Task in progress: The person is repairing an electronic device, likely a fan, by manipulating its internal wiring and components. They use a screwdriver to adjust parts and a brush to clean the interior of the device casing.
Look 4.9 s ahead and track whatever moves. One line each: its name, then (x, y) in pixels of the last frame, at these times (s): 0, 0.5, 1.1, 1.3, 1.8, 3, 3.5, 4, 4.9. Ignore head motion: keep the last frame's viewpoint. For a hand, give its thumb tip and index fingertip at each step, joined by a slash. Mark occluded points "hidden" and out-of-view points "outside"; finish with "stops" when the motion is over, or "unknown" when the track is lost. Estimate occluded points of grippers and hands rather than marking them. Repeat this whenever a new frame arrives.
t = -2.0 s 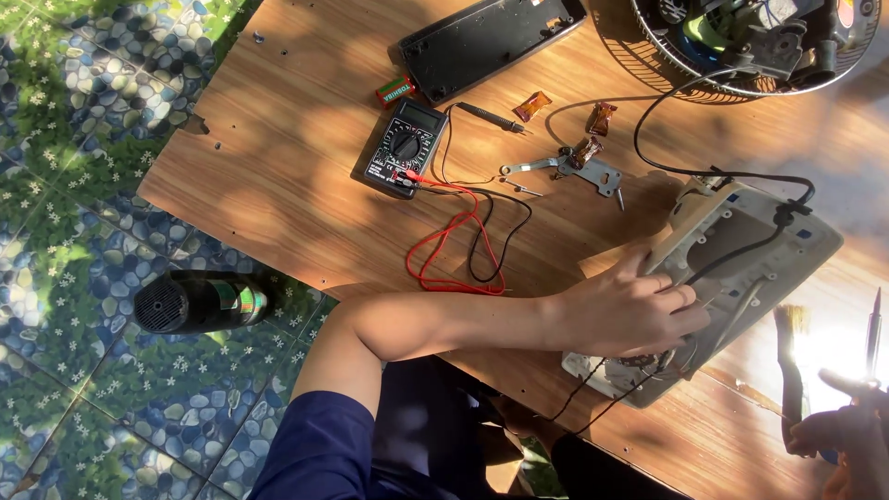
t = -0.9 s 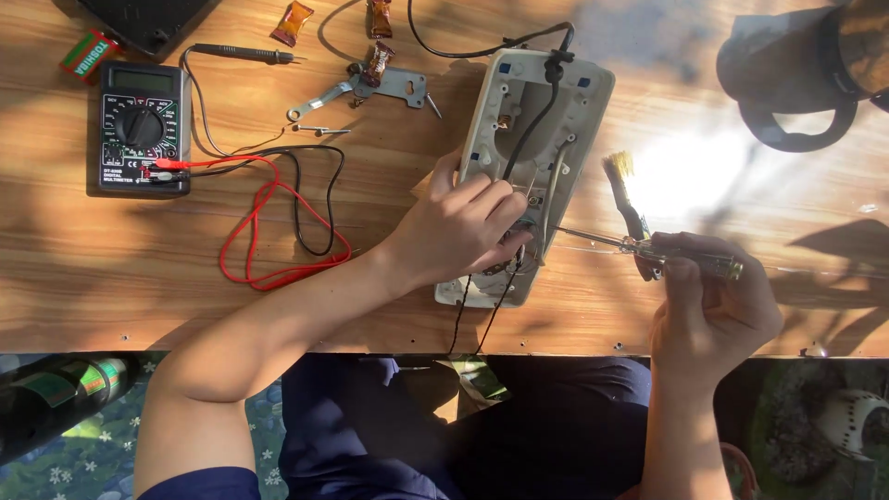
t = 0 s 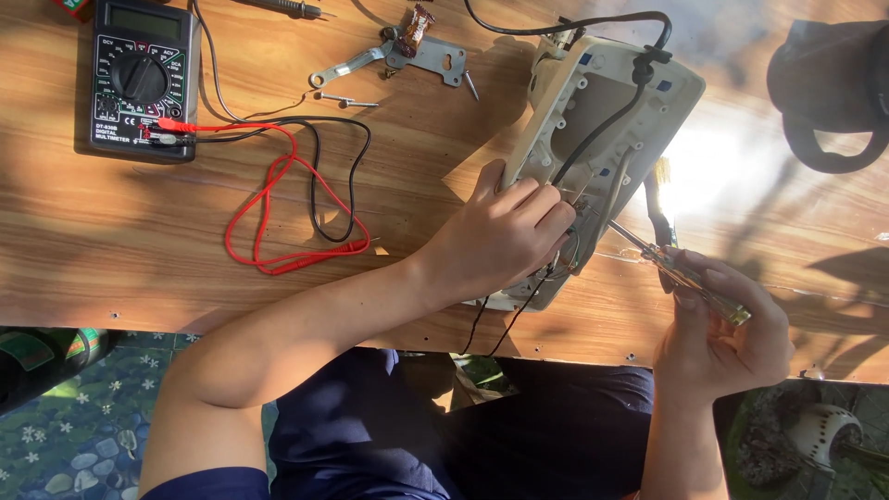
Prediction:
white plastic fan base casing: (590, 167) (594, 162) (600, 162) (593, 168) (579, 183) (584, 177) (576, 169) (577, 175) (573, 182)
clear-handled screwdriver: (678, 272) (671, 272) (665, 276) (637, 287) (642, 287) (650, 278) (626, 255) (649, 263) (622, 245)
left hand: (564, 225)/(548, 219) (553, 206)/(539, 225) (548, 202)/(544, 222) (556, 211)/(551, 217) (559, 229)/(561, 215) (560, 225)/(552, 223) (554, 220)/(545, 219) (553, 228)/(540, 224) (546, 219)/(536, 230)
right hand: (693, 276)/(714, 282) (691, 280)/(709, 285) (671, 277)/(695, 288) (623, 287)/(656, 289) (610, 279)/(630, 273) (645, 300)/(662, 273) (648, 273)/(664, 290) (632, 276)/(677, 275) (646, 258)/(663, 305)

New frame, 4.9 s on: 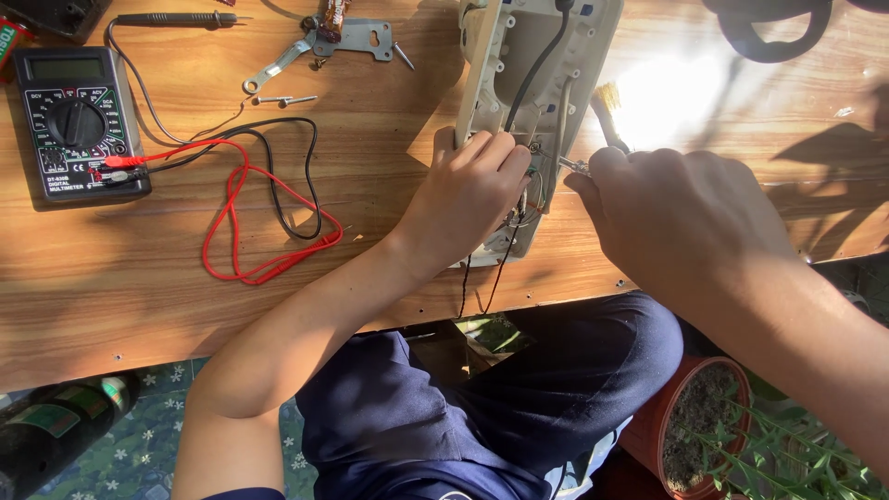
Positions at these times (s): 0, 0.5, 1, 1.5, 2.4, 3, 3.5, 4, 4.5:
white plastic fan base casing: (528, 122) (531, 122) (525, 125) (520, 128) (523, 125) (522, 123) (513, 124) (509, 136) (509, 139)
left hand: (512, 165)/(504, 177) (527, 176)/(504, 171) (511, 169)/(501, 175) (502, 167)/(502, 173) (518, 174)/(505, 173) stops
right hand: (611, 176)/(637, 216) (611, 171)/(639, 202) (608, 179)/(615, 213) (601, 191)/(592, 226) (591, 188)/(585, 208) (595, 180)/(595, 192) (616, 166)/(601, 213) (626, 183)/(604, 228) (628, 205)/(605, 229)

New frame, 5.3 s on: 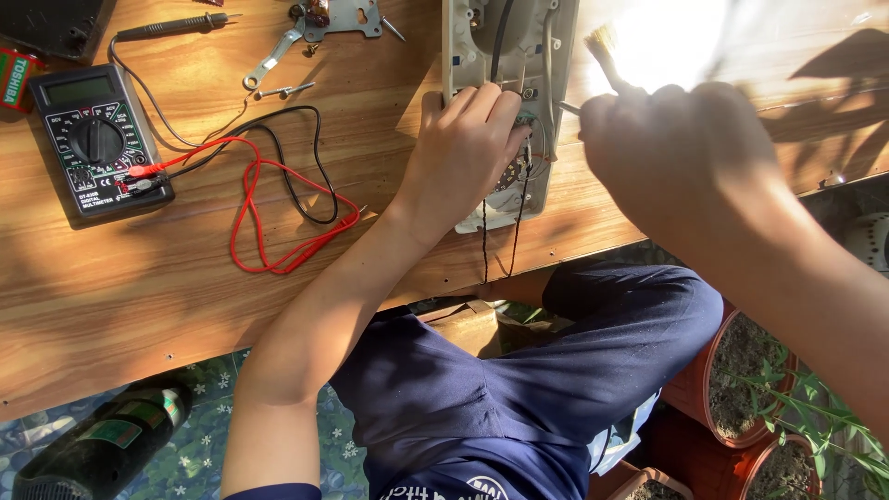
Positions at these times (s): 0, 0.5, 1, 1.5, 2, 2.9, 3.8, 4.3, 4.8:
white plastic fan base casing: (506, 83) (511, 66) (530, 52) (533, 52) (529, 51) (529, 49) (532, 43) (539, 44) (534, 50)
clear-handled screwdriver: (575, 111) (603, 88) hidden hidden hidden (637, 123) (590, 103) (569, 93) (574, 107)
left hand: (522, 130)/(504, 119) (518, 130)/(512, 101) (521, 111)/(518, 107) (526, 106)/(526, 99) (525, 108)/(529, 93) (520, 123)/(521, 104) (517, 118)/(512, 118) (509, 112)/(513, 123) (516, 120)/(513, 120)
right hand: (644, 119)/(644, 155) (584, 106)/(578, 93) (562, 99)/(533, 95) (566, 97)/(536, 101) (564, 94)/(536, 107) (633, 131)/(634, 105) (590, 110)/(598, 106) (582, 92)/(630, 119) (575, 122)/(614, 129)

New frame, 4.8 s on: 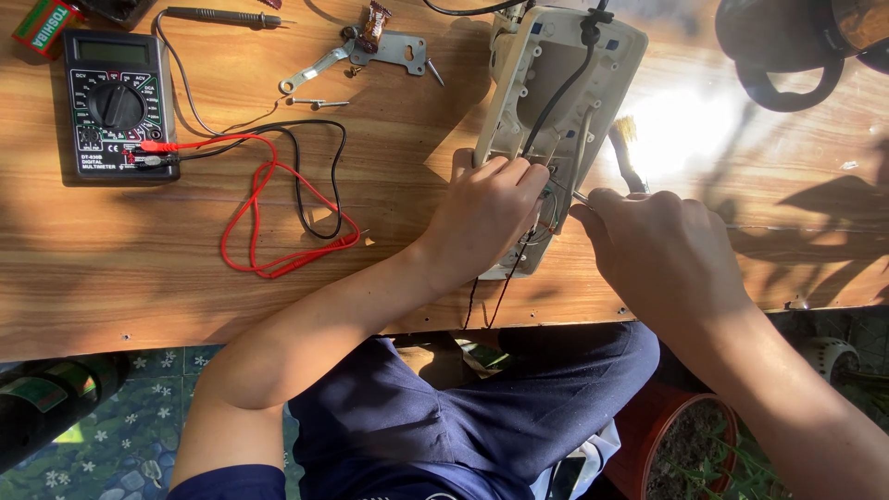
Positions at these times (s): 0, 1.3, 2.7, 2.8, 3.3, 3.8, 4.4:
right hand: (582, 214)/(616, 230) (601, 199)/(632, 232) (598, 202)/(627, 238) (596, 201)/(627, 233) (596, 204)/(630, 231) (605, 194)/(634, 233) (634, 217)/(613, 255)

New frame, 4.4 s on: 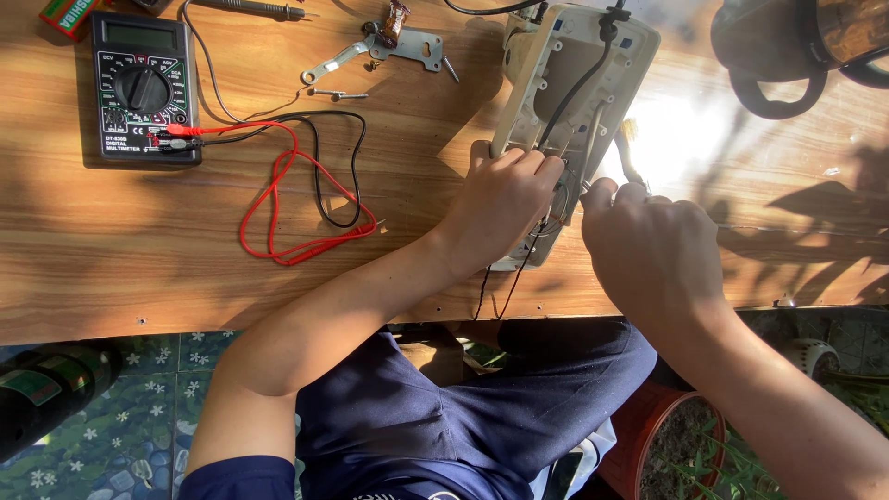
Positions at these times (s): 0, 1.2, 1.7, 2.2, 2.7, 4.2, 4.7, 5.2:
white plastic fan base casing: (572, 132) (571, 133) (570, 130) (565, 135) (559, 134) (582, 146) (567, 161) (555, 148)
clear-handled screwdriver: (588, 185) (589, 184) (684, 224) (606, 179) (590, 193) (593, 228) stops
black knotted pull cord: hidden hidden hidden hidden hidden (542, 291) (549, 294) (509, 289)
left hand: (530, 178)/(534, 193) (515, 175)/(537, 192) (535, 186)/(538, 187) (555, 188)/(550, 174) (547, 184)/(558, 168) (532, 203)/(519, 215) (524, 192)/(520, 205) (497, 183)/(502, 188)
right hand: (645, 207)/(625, 242) (626, 191)/(625, 208) (660, 221)/(699, 246) (599, 188)/(595, 174) (573, 191)/(573, 170) (544, 323)/(562, 300) (556, 349)/(532, 365) (497, 350)/(488, 369)

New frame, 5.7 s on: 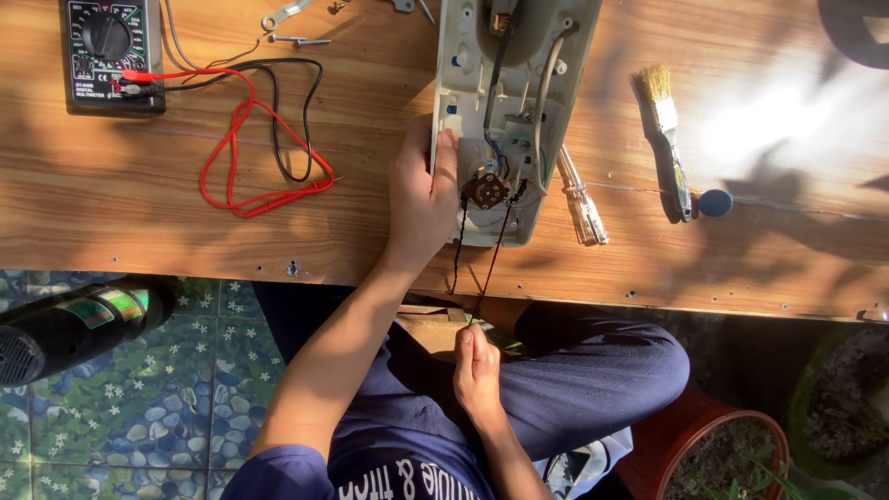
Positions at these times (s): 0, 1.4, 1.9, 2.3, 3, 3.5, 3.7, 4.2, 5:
white plastic fan base casing: (508, 92) (539, 96) (495, 91) outside outside outside outside outside outside
black knotted pull cord: (492, 267) (500, 259) (504, 276) (467, 233) (467, 215) (467, 226) (480, 217) (456, 237) (455, 242)
left hand: (445, 130)/(454, 144) (461, 133)/(474, 133) (460, 135)/(464, 109) (319, 4)/outside outside outside outside outside (283, 29)/outside
right hand: (468, 331)/(467, 353) (468, 326)/(465, 350) (496, 347)/(483, 370) (496, 337)/(481, 345) (487, 330)/(479, 359) (504, 348)/(488, 370) (522, 335)/(505, 359) (497, 345)/(479, 353) (529, 281)/(528, 267)

